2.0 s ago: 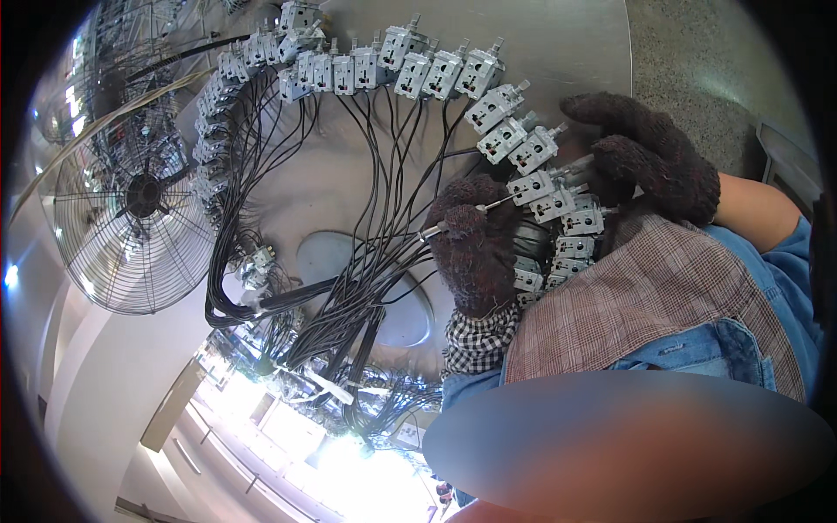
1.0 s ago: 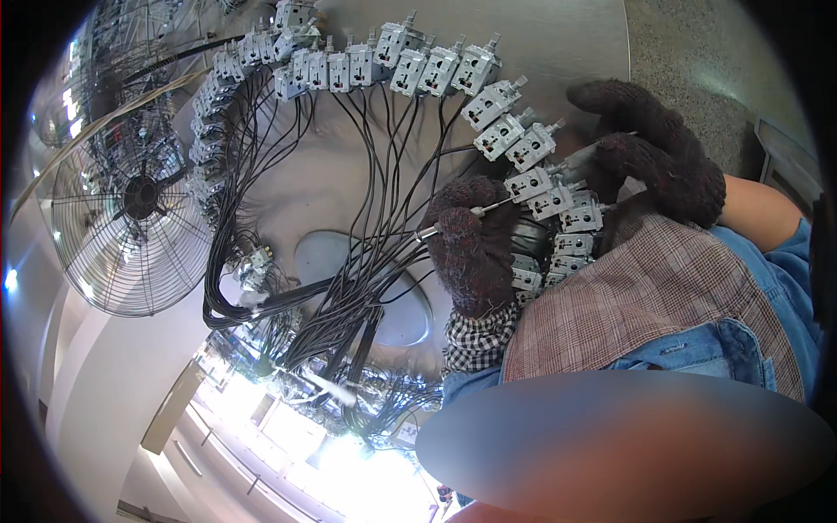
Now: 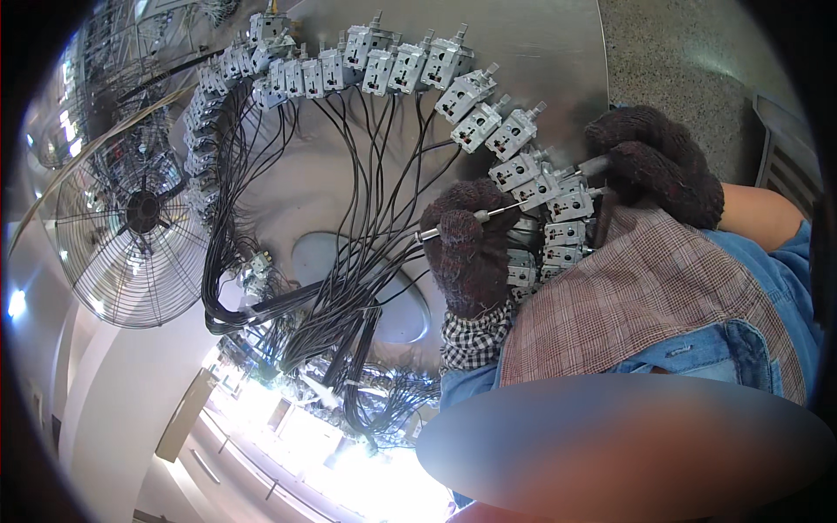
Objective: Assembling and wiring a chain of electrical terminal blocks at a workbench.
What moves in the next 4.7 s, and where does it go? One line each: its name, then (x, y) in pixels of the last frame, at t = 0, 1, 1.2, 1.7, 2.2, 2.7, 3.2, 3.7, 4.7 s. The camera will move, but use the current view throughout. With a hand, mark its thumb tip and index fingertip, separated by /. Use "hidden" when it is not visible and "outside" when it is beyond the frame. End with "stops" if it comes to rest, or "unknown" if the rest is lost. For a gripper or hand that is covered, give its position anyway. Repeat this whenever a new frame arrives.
slim silver screwdriver: (472, 220) (473, 218) (472, 217) (471, 216) (472, 221) (474, 220) (472, 218) (471, 219) (491, 228)
gray-handled screwdriver: (591, 167) (587, 168) (579, 168) (592, 162) (587, 170) (583, 168) (587, 166) (585, 167) (628, 180)
left hand: (454, 226)/(484, 205) (448, 220)/(482, 198) (443, 216)/(473, 204) (444, 222)/(468, 189) (449, 224)/(468, 196) (462, 216)/(480, 198) (453, 221)/(478, 194) (450, 222)/(470, 197) (468, 234)/(491, 199)
right hand: (627, 152)/(598, 137) (621, 166)/(595, 145) (620, 178)/(595, 143) (616, 159)/(585, 119) (617, 173)/(590, 136) (610, 143)/(582, 127) (616, 152)/(586, 111) (615, 154)/(586, 111) (657, 177)/(643, 141)

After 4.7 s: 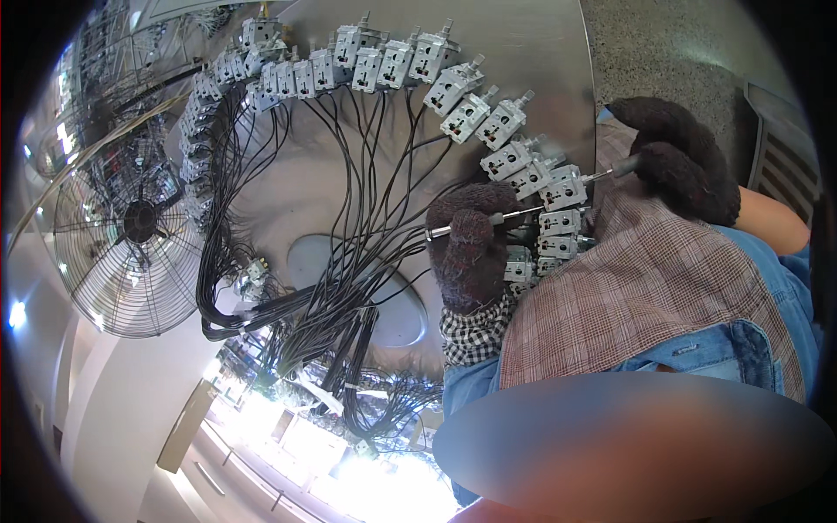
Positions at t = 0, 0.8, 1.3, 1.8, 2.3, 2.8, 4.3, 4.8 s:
gray-handled screwdriver: (621, 167) (600, 180) (599, 182) (596, 180) (594, 178) (595, 182) (597, 184) (612, 172)
left hand: (463, 226)/(486, 193) (457, 212)/(475, 192) (464, 228)/(484, 200) (480, 222)/(489, 198) (479, 223)/(488, 199) (469, 225)/(488, 205) (463, 219)/(481, 195) (462, 207)/(485, 187)
right hand: (651, 163)/(634, 127) (625, 182)/(601, 143) (627, 177)/(599, 137) (625, 169)/(598, 144) (624, 164)/(595, 135) (622, 178)/(597, 132) (624, 178)/(597, 130) (632, 178)/(611, 134)

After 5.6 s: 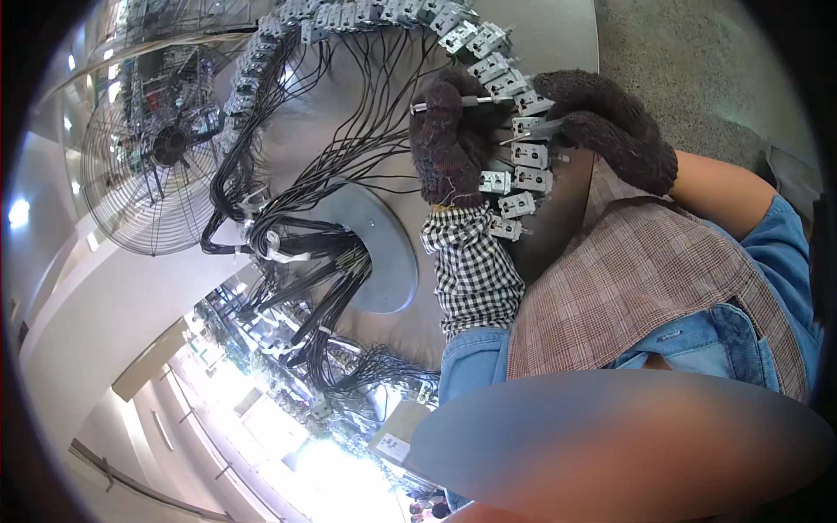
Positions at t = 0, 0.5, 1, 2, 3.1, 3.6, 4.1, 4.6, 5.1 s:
slim silver screwdriver: (466, 102) (455, 141) (427, 196) (414, 121) (451, 128) (424, 99) (413, 70) stops
gray-handled screwdriver: (547, 128) (531, 112) (517, 98) (413, 14) outside (418, 6) (415, 3) outside (507, 11)
bundle of wired terminal blocks: (412, 13) (497, 55) (460, 27) (372, 14) (391, 13) (394, 18) (395, 13) (398, 15) (403, 25)
left hand: (435, 89)/(465, 84) (469, 133)/(476, 123) (436, 190)/(439, 177) (402, 116)/(422, 98) (444, 123)/(464, 101) (422, 89)/(436, 75) (390, 71)/(405, 54) (395, 66)/(407, 52) (389, 69)/(390, 59)
right hand: (579, 123)/(552, 91) (569, 143)/(549, 126) (547, 101)/(523, 93) (444, 20)/(420, 7) outside (441, 9)/outside (440, 9)/outside outside outside

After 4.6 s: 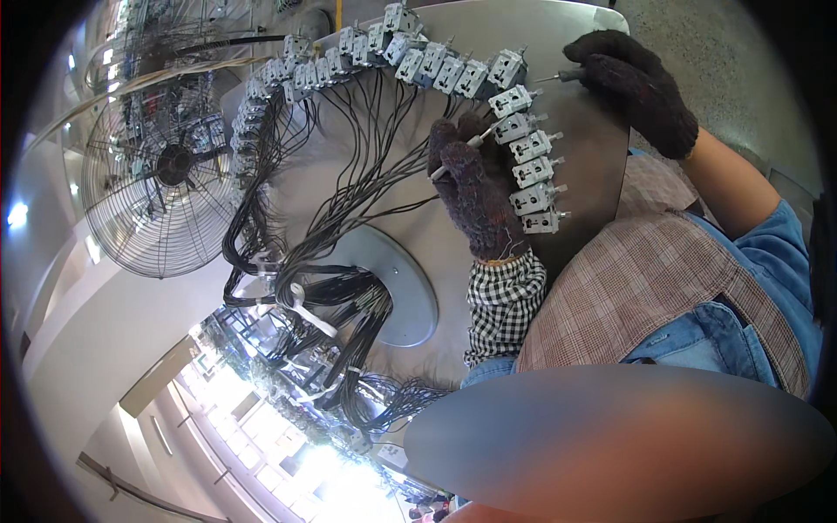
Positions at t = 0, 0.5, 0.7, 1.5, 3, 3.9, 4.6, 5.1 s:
gray-handled screwdriver: (570, 76) (571, 91) (571, 94) (561, 99) (553, 107) stops
left hand: (451, 148)/(458, 122) (444, 151)/(438, 127) (448, 148)/(440, 124) (454, 147)/(431, 133) (448, 148)/(439, 129) (457, 139)/(454, 140) stops
right hand: (595, 66)/(577, 52) (588, 70)/(576, 70) (594, 70)/(578, 74) (579, 83)/(564, 85) (562, 74)/(553, 82) (563, 74)/(550, 82) (565, 75)/(551, 79) (566, 75)/(556, 87)

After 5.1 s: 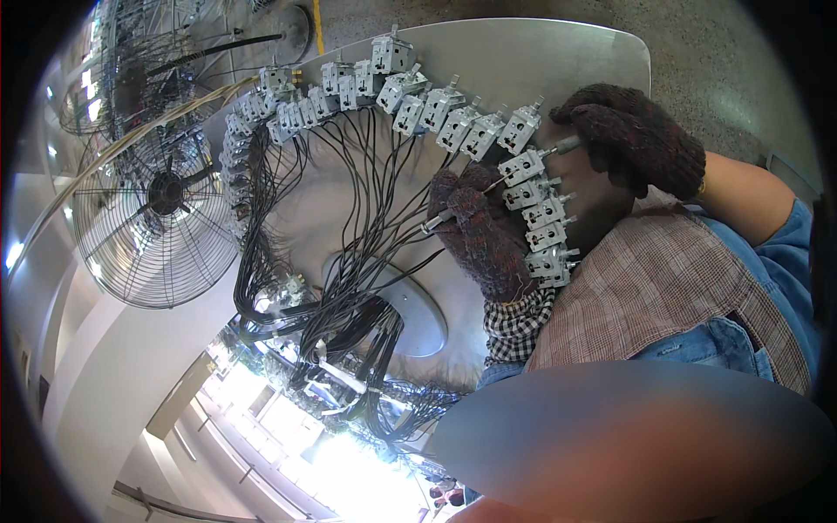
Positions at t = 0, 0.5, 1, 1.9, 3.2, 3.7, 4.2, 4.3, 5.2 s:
slim silver screwdriver: (464, 205) (465, 209) (460, 223) (471, 221) (469, 213) stops
gray-handled screwdriver: (568, 144) (567, 143) (566, 144) (578, 181) (571, 178) (571, 178) (583, 177) (573, 182) (573, 183)
left hand: (463, 195)/(460, 181) (454, 207)/(446, 179) (444, 222)/(431, 185) (421, 225)/(476, 160) (454, 193)/(461, 170) (443, 201)/(485, 162) (443, 199)/(485, 162) (443, 200)/(486, 160) (447, 200)/(470, 170)
right hand: (581, 111)/(567, 115) (586, 122)/(563, 106) (589, 126)/(563, 104) (602, 183)/(581, 137) (597, 170)/(576, 134) (594, 177)/(572, 143) (600, 180)/(575, 132) (596, 178)/(574, 133) (592, 174)/(567, 134)

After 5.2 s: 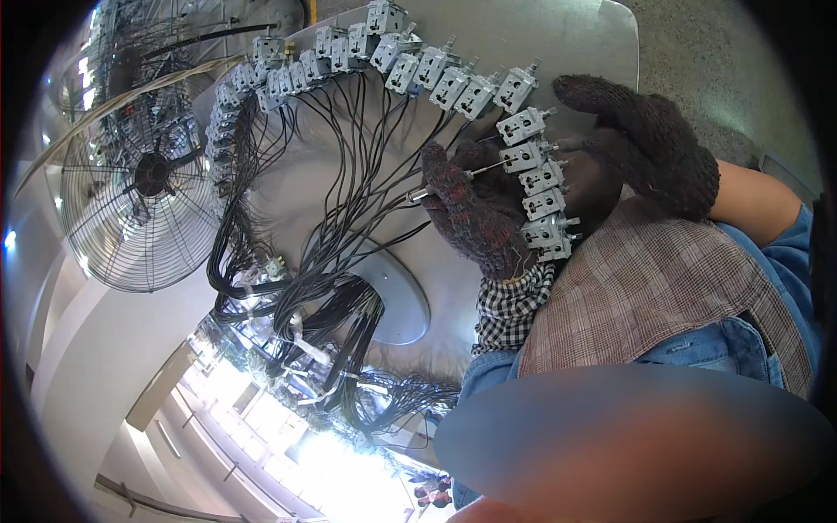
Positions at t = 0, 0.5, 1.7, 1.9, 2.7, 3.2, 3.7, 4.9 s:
slim silver screwdriver: (459, 180) (461, 179) (424, 238) (447, 249) (471, 208) (469, 208) stops
gray-handled screwdriver: (573, 144) (575, 143) (528, 118) (528, 119) (585, 163) (576, 168) stops
left hand: (438, 161)/(463, 136) (443, 172)/(440, 144) (388, 240)/(411, 225) (427, 253)/(440, 227) (454, 209)/(445, 172) (456, 208)/(448, 171) (452, 202)/(436, 171) (454, 198)/(439, 166)
right hand: (592, 137)/(566, 92) (597, 134)/(573, 86) (561, 117)/(527, 102) (561, 118)/(527, 103) (611, 157)/(591, 129) (598, 162)/(576, 126) (598, 157)/(579, 122) (592, 154)/(573, 117)

